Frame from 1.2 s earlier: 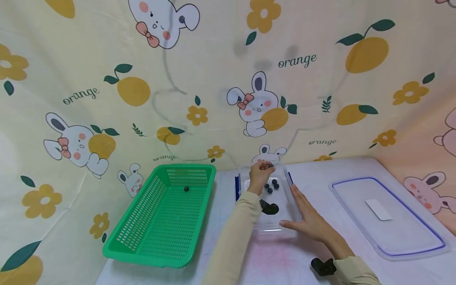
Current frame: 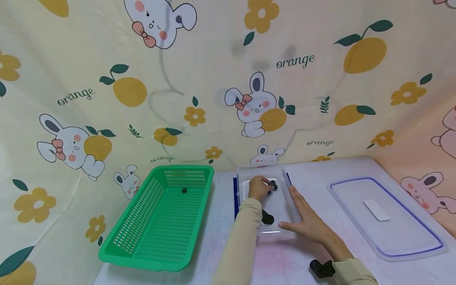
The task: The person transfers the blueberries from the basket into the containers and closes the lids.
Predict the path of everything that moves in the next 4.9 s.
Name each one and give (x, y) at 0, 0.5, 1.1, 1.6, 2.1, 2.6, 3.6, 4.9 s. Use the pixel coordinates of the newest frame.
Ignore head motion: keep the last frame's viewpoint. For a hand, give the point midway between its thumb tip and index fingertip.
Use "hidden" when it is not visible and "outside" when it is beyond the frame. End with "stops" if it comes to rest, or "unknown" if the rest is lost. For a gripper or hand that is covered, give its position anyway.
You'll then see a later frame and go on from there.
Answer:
left hand: (276, 186) (275, 186) (277, 175) (270, 162) (254, 153) (228, 152) (188, 164) (188, 188)

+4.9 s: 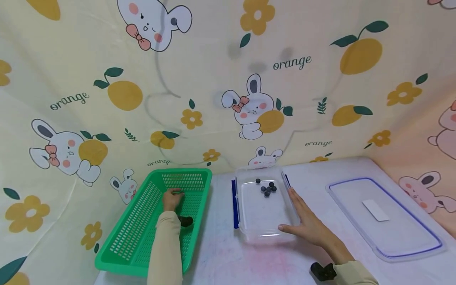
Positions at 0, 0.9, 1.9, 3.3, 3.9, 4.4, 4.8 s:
dark blueberry: (181, 192) (182, 194) (181, 188) (198, 176) (224, 180) (243, 177) (259, 174)
left hand: (186, 192) (188, 195) (186, 188) (202, 177) (228, 180) (248, 177) (263, 174)

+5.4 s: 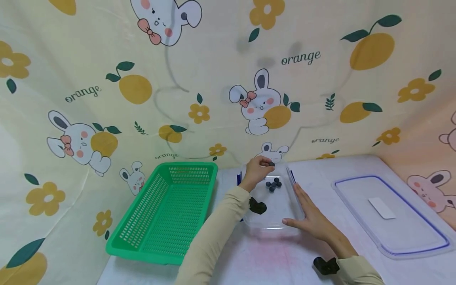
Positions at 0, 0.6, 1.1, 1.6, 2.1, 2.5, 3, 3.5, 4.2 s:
dark blueberry: (272, 165) (271, 168) (270, 174) (272, 177) stops
left hand: (277, 165) (276, 169) (274, 175) (277, 178) (277, 180) (276, 175) (278, 161) (306, 163) (342, 196)

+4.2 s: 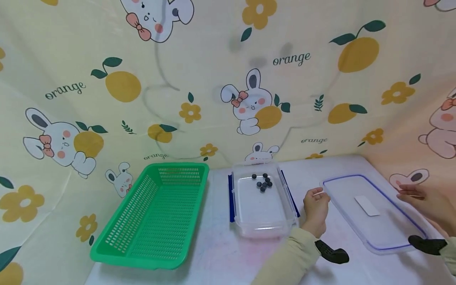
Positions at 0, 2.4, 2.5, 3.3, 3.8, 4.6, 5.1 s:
clear plastic lid with blue trim: (371, 210) (350, 187) (346, 185) (294, 172) (276, 158) (282, 164) (273, 177)
left hand: (331, 194) (323, 191) (319, 189) (268, 173) (249, 161) (244, 162) (246, 171)
right hand: (400, 191) (384, 190) (382, 189) (330, 173) (312, 159) (303, 166) (300, 169)

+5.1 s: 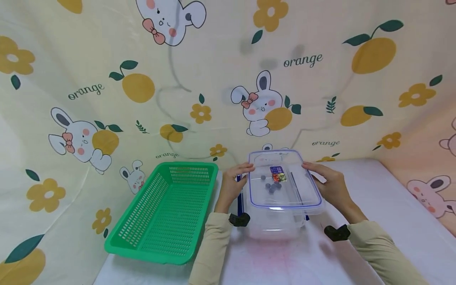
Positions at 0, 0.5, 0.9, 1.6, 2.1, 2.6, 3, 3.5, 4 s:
clear plastic lid with blue trim: (281, 179) (273, 183) (271, 188) (270, 189) (271, 191) (270, 192) (271, 192) (270, 192) hidden
left hand: (255, 172) (249, 177) (249, 183) (248, 184) (248, 186) (241, 185) (246, 194) (248, 192) unknown
right hand: (309, 172) (299, 178) (297, 180) (295, 182) (298, 185) (305, 180) (302, 193) (301, 190) unknown

